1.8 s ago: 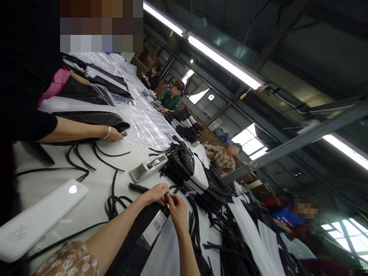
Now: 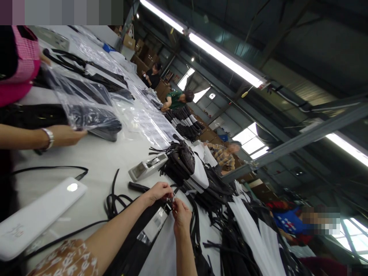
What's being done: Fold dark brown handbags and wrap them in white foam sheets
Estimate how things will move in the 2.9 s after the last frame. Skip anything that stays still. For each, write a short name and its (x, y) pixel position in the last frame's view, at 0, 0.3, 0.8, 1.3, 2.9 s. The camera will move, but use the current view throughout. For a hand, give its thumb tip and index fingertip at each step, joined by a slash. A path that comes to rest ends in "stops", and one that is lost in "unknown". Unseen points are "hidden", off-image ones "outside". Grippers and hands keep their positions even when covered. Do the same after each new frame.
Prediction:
dark brown handbag with white foam band: (156, 247) (154, 251) (154, 251) (154, 251) outside
hang tag in clear plastic: (155, 224) (155, 221) (158, 212) (165, 208) (133, 236)
left hand: (174, 191)/(171, 194) (171, 183)/(169, 186) (170, 186)/(169, 182) (171, 198)/(174, 194) (138, 232)/(149, 213)
right hand: (176, 197)/(173, 199) (170, 219)/(163, 209) (165, 213)/(157, 206) (167, 200)/(164, 199) unknown

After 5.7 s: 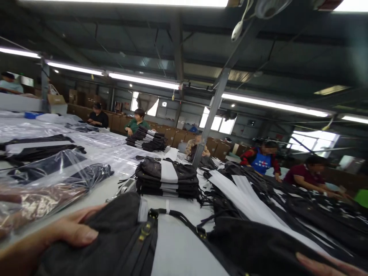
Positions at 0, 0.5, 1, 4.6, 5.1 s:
dark brown handbag with white foam band: (175, 244) (184, 124) (168, 168) stops
hang tag in clear plastic: (143, 209) (151, 92) (155, 155) (156, 159) (156, 159)
long white foam sheet: hidden hidden hidden (176, 275) (177, 264)
left hand: (88, 228)/(120, 206) (143, 113)/(146, 98) (145, 161)/(146, 160) (174, 252)/(168, 233) (171, 243)/(167, 224)

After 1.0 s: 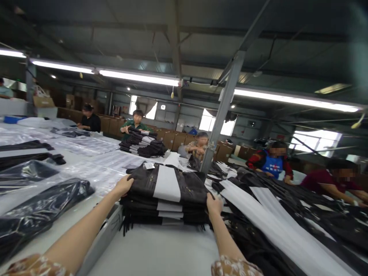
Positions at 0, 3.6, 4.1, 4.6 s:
hang tag in clear plastic: (149, 165) (149, 173) stops
left hand: (134, 176)/(136, 174) outside outside outside/(158, 274)

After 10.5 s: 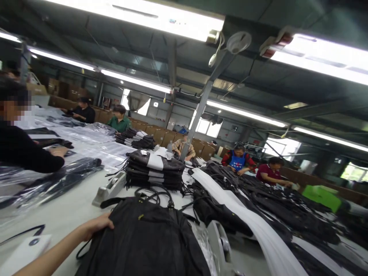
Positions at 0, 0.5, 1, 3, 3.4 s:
dark brown handbag with loop handles: (144, 242) (144, 258) (138, 256) (127, 267) (133, 260)
left hand: (117, 222)/(126, 208) (106, 249)/(114, 232) (103, 230)/(103, 228) unknown

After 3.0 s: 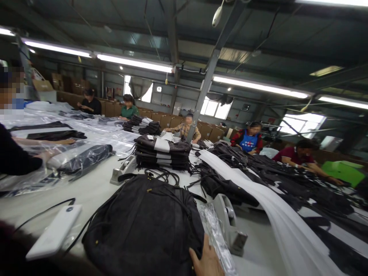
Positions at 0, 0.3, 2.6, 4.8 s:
dark brown handbag with loop handles: (145, 228) (147, 224) (153, 208) (162, 178)
right hand: (195, 247)/(206, 233) (193, 232)/(201, 224) unknown

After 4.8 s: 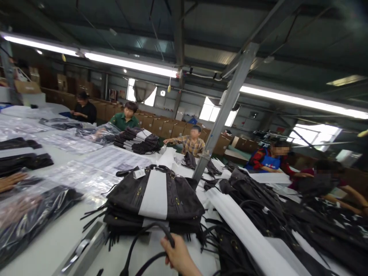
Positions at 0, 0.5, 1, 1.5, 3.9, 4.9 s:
dark brown handbag with loop handles: (147, 268) outside outside outside (167, 266) (167, 266)
right hand: (161, 238)/(162, 242) (180, 231)/(176, 222) (160, 228)/(163, 223) (157, 251)/(164, 243) (213, 211)/(212, 212) (194, 210)/(196, 212)

